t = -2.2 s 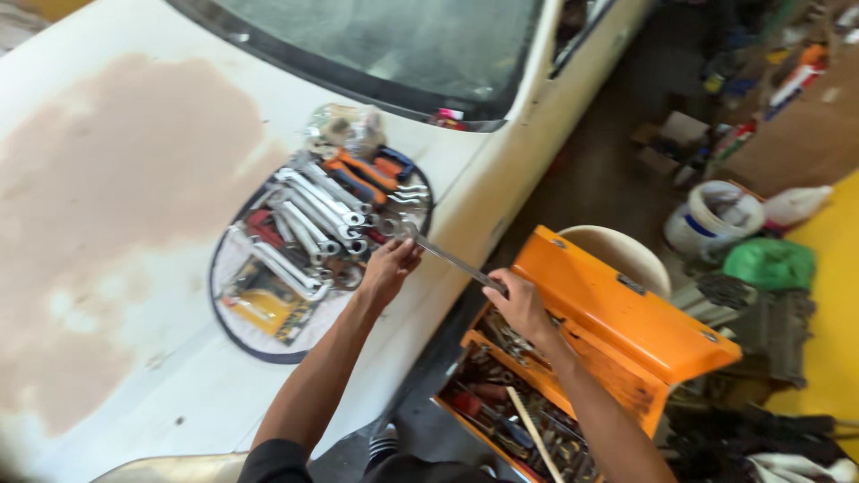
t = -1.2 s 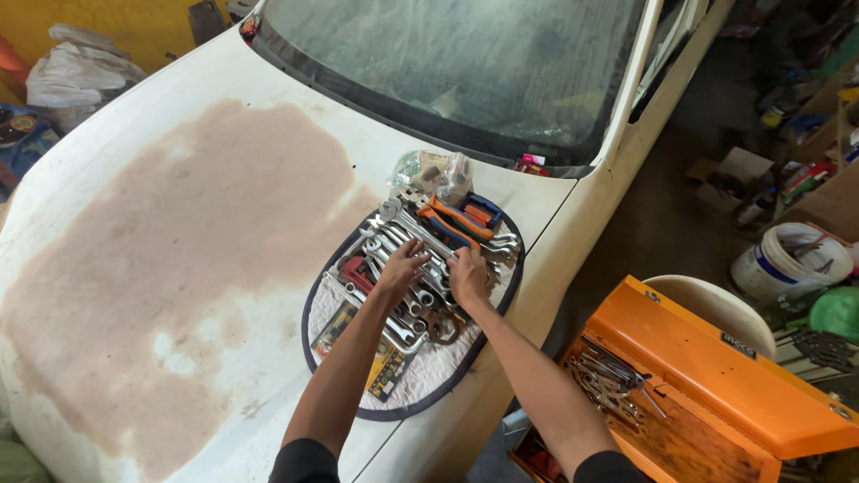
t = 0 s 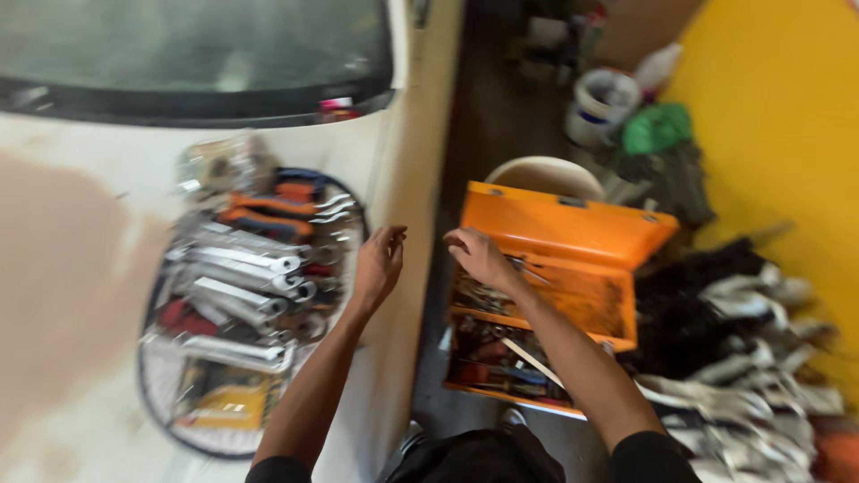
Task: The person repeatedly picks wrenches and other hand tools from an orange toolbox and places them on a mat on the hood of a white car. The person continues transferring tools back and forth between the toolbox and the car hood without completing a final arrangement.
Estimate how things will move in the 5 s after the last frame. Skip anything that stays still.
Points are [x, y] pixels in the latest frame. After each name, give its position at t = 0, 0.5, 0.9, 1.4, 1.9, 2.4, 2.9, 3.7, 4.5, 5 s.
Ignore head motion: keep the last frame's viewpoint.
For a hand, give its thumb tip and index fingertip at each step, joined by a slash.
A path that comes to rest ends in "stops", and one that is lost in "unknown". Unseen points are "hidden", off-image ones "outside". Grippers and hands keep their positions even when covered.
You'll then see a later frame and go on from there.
bunch of silver locking pliers: hidden [481, 292] [481, 292] [481, 292] [481, 292] [481, 292] [484, 290] [520, 249] [325, 275] [234, 324]
left hand: [400, 236]/[403, 228] [515, 258]/[516, 254] [495, 280]/[495, 277] [447, 300]/[446, 302] [452, 304]/[453, 302] [455, 316]/[453, 315] [461, 298]/[459, 299] [501, 240]/[503, 242] [317, 270]/[331, 274] [219, 319]/[234, 320]
right hand: [451, 248]/[449, 237] [573, 274]/[570, 267] [576, 291]/[572, 285] [506, 320]/[505, 312] [479, 301]/[476, 289] [481, 307]/[482, 295] [489, 294]/[487, 295] [537, 268]/[542, 241] [356, 288]/[344, 291] [260, 331]/[256, 322]

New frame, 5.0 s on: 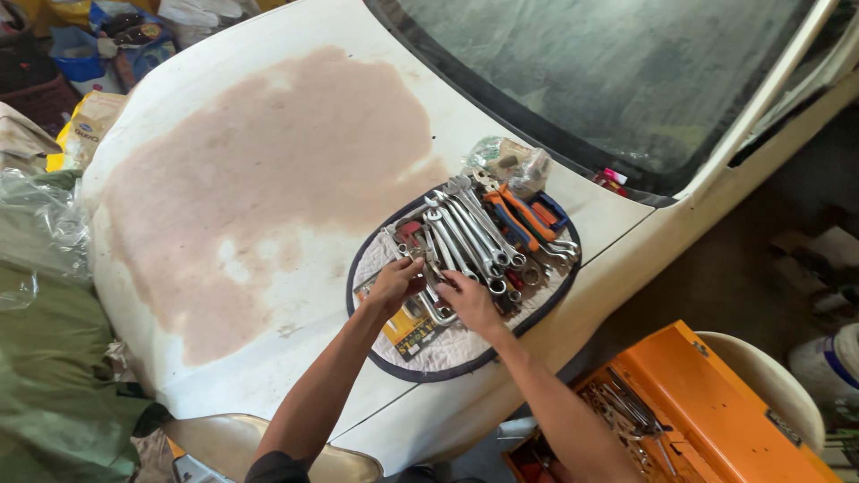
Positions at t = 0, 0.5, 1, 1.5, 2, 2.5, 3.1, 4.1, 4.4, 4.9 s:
bunch of silver locking pliers: [429, 268] [436, 235] [438, 249] [440, 265] stops
silver long-nose locking pliers: hidden hidden hidden hidden [609, 411] [609, 411] [609, 411] [666, 383] [688, 383] [653, 372]
left hand: [420, 258]/[426, 266] [431, 242]/[435, 243] [452, 262]/[458, 252] [597, 326]/[606, 318] [658, 395]/[666, 387] [595, 406]/[597, 402] [594, 407]/[597, 406] [683, 381]/[668, 402] [701, 385]/[699, 385] [666, 375]/[657, 382]
right hand: [441, 288]/[439, 279] [447, 263]/[454, 238] [466, 272]/[475, 247] [626, 362]/[643, 346] [690, 431]/[697, 416] [631, 458]/[633, 448] [616, 451]/[615, 437] [659, 428]/[704, 408] [689, 419]/[717, 406] [686, 404]/[688, 388]

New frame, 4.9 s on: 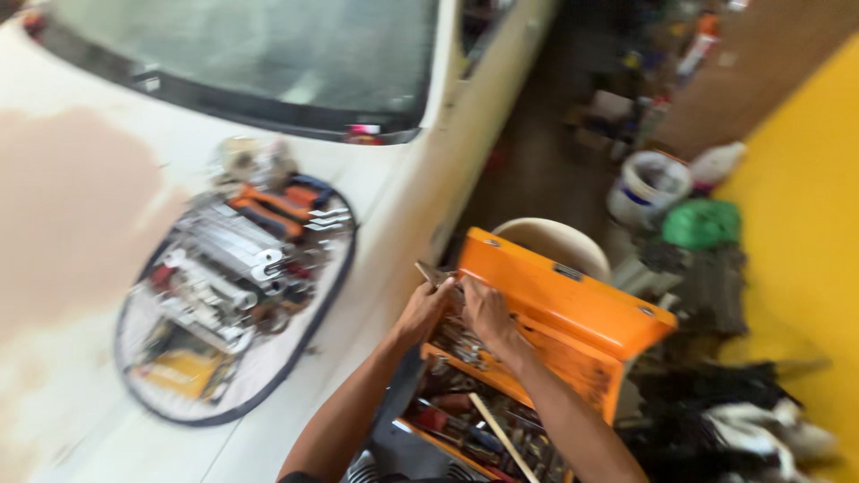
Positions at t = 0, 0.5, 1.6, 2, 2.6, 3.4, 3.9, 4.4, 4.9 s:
silver long-nose locking pliers: [440, 282] [300, 281] [233, 254] [215, 261] [215, 261] [215, 261] hidden hidden hidden
left hand: [451, 279]/[455, 287] [309, 276]/[319, 287] [233, 285]/[235, 278] [303, 259]/[298, 239] [463, 277]/[467, 264] [433, 338]/[431, 338] [433, 345]/[435, 347] [441, 342]/[448, 340] [454, 322]/[455, 320]
right hand: [467, 295]/[463, 281] [312, 304]/[318, 286] [263, 269]/[257, 251] [339, 261]/[339, 237] [514, 311]/[517, 299] [482, 361]/[481, 354] [472, 352]/[471, 345] [477, 354]/[479, 347] [469, 344]/[472, 339]

